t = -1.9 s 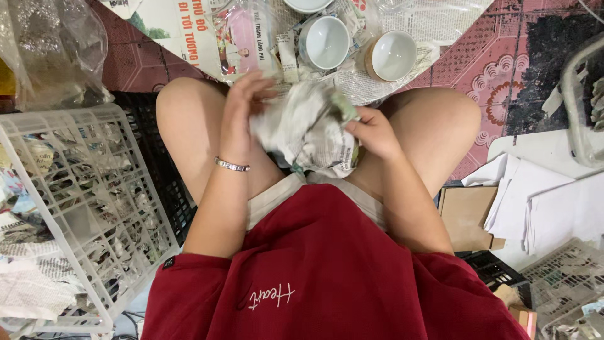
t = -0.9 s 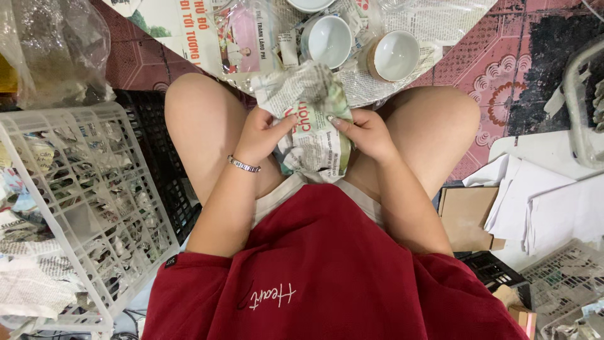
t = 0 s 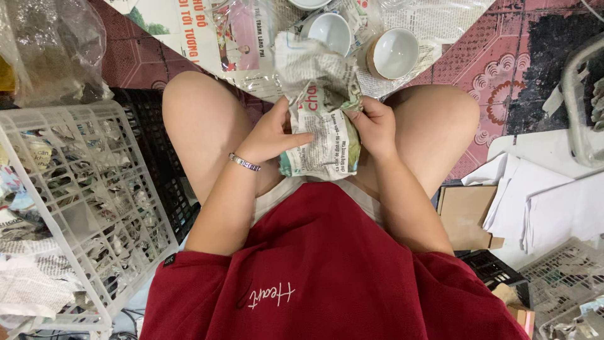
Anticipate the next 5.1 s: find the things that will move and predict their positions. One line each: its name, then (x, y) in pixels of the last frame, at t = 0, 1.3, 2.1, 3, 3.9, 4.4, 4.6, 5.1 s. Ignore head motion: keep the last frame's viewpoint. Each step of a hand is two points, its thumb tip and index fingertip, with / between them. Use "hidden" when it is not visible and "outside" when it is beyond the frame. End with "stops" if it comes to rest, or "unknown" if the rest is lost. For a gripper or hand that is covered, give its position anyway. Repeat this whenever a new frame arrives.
crumpled newspaper sheet: (319, 111) (307, 122) (313, 109) (320, 119) (297, 103) (319, 103) (321, 103) (318, 147)
left hand: (308, 135)/(304, 92) (306, 132)/(305, 110) (297, 114)/(297, 101) (302, 125)/(306, 121) (247, 104)/(261, 89) (288, 123)/(291, 112) (289, 119)/(293, 105) (307, 142)/(306, 96)
right hand: (348, 110)/(346, 104) (338, 116)/(339, 114) (340, 124)/(337, 117) (353, 121)/(352, 128) (349, 136)/(345, 127) (365, 94)/(366, 104) (360, 93)/(380, 92) (335, 131)/(342, 107)

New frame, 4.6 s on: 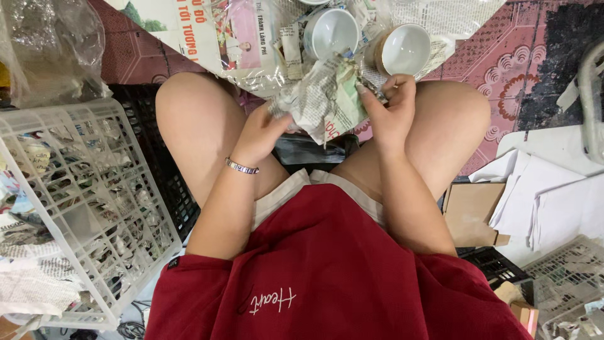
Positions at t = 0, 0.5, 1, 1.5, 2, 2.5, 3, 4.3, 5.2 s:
crumpled newspaper sheet: (323, 99) (319, 146) (314, 121) (324, 102) (338, 89) (334, 91) (333, 92) (324, 94) (304, 123)
left hand: (290, 116)/(294, 101) (308, 141)/(308, 93) (297, 111)/(287, 75) (309, 126)/(310, 112) (299, 134)/(294, 77) (312, 130)/(317, 121) (302, 109)/(294, 100) (305, 116)/(302, 99) (294, 111)/(299, 114)
right hand: (364, 90)/(385, 88) (337, 129)/(345, 104) (329, 132)/(322, 122) (334, 115)/(332, 103) (355, 110)/(344, 89) (333, 120)/(334, 96) (327, 121)/(327, 100) (334, 112)/(331, 102) (319, 134)/(302, 122)

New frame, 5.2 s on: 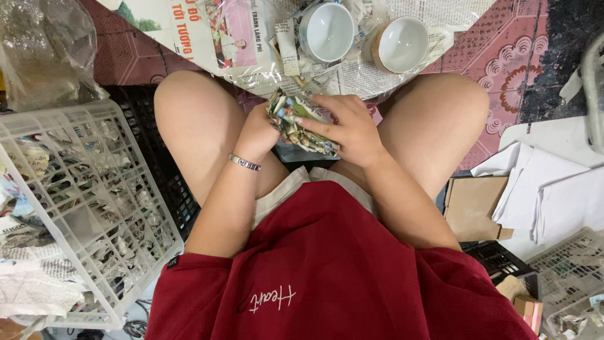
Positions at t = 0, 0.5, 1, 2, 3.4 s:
crumpled newspaper sheet: (302, 123) (289, 114) (290, 92) (313, 98) (319, 119)
left hand: (292, 111)/(297, 114) (282, 106)/(289, 104) (282, 94)/(288, 94) (298, 113)/(275, 83) (312, 126)/(309, 129)
right hand: (318, 133)/(300, 122) (306, 168)/(288, 122) (314, 131)/(306, 100) (337, 122)/(336, 106) (318, 146)/(318, 98)

